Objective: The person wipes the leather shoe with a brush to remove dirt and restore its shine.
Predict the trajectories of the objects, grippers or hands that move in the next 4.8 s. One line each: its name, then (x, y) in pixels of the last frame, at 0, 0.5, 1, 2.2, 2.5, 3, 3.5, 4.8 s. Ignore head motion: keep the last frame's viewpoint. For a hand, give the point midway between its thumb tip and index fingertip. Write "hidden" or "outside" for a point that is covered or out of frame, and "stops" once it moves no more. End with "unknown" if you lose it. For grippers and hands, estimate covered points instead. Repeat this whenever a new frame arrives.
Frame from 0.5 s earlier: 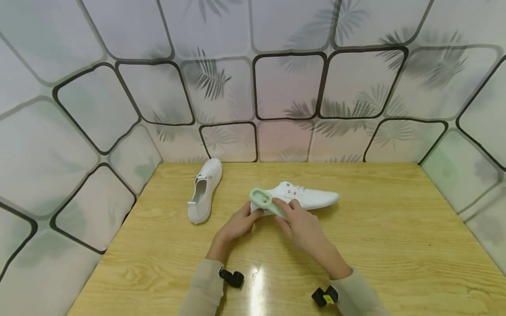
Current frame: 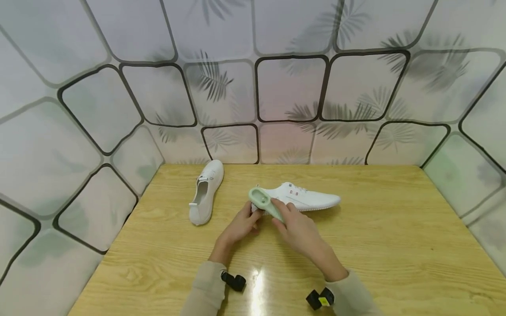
pale green shoe brush: (270, 207) (276, 203) (274, 204) (279, 204) (284, 203) (280, 204) (276, 207) (284, 209)
left hand: (262, 209) (262, 202) stops
right hand: (272, 211) (277, 207) (278, 206) (283, 208) (284, 207) (283, 208) (281, 210) (286, 209)

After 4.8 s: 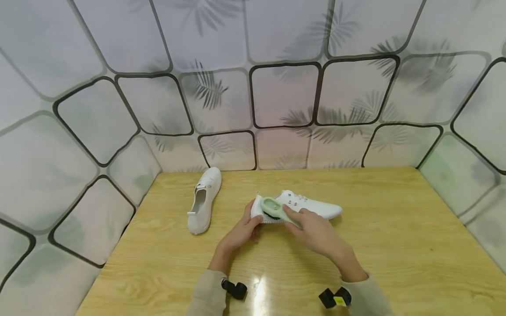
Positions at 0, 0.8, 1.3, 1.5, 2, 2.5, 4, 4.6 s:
pale green shoe brush: (282, 214) (286, 214) (293, 212) (284, 210) (285, 213) (286, 214) (292, 210) (296, 214)
right hand: (285, 214) (289, 213) (292, 212) (289, 213) (291, 214) (291, 213) (296, 212) (298, 214)

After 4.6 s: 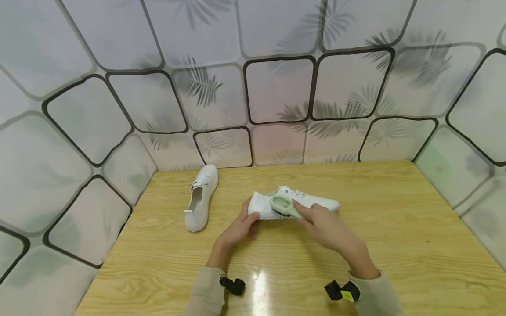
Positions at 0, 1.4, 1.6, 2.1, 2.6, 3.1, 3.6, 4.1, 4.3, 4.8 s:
white leather shoe: (296, 198) (278, 205) (295, 197) (295, 196) (280, 204) (283, 204) (287, 204) stops
pale green shoe brush: (293, 210) (303, 207) (294, 208) (300, 210) (306, 210) (313, 210) (318, 208) (319, 205) (315, 203) (318, 208)
right hand: (295, 210) (302, 208) (298, 209) (304, 210) (311, 209) (315, 209) (318, 207) stops

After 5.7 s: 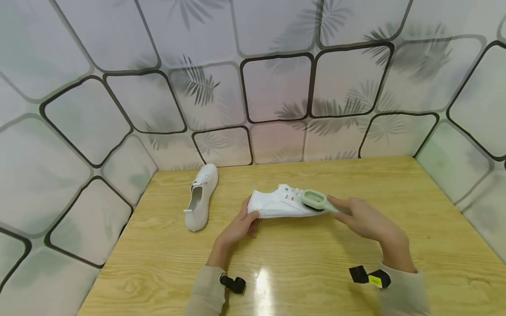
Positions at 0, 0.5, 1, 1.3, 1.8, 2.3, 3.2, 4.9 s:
white leather shoe: (290, 203) (291, 203) (291, 203) (291, 204) (290, 204) (290, 204) (293, 213) (291, 210)
pale green shoe brush: (327, 205) (338, 203) (340, 200) (338, 203) (333, 203) (333, 204) (332, 200) (340, 208)
left hand: (255, 201) (256, 201) (256, 202) (256, 202) (256, 202) (256, 203) (261, 218) (263, 217)
right hand: (329, 203) (337, 202) (339, 201) (339, 202) (336, 201) (334, 202) (334, 200) (336, 213)

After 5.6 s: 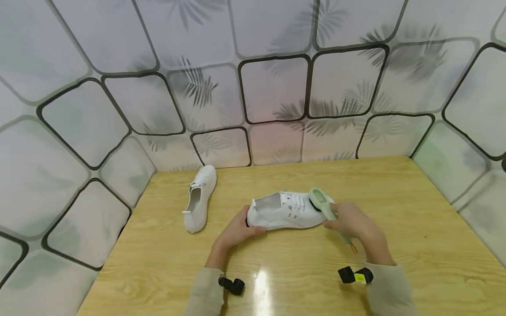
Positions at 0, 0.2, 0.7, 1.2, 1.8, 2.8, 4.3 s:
pale green shoe brush: (326, 208) (337, 209) (338, 209) (338, 208) (329, 204) (328, 197) (326, 197)
left hand: (262, 217) (262, 218) (261, 217) (254, 208) (256, 204) (261, 207) (258, 199)
right hand: (326, 218) (332, 220) (334, 215) (335, 221) (328, 214) (329, 202) (324, 202)

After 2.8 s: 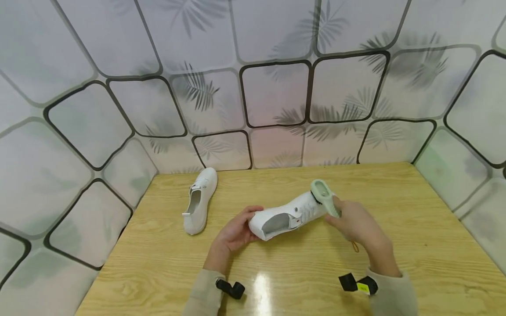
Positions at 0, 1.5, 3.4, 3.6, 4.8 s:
pale green shoe brush: (327, 202) (325, 202) (309, 206) (274, 212) (307, 210)
left hand: (260, 211) (258, 202) stops
right hand: (328, 206) (324, 207) (308, 207) (278, 214) (309, 212)

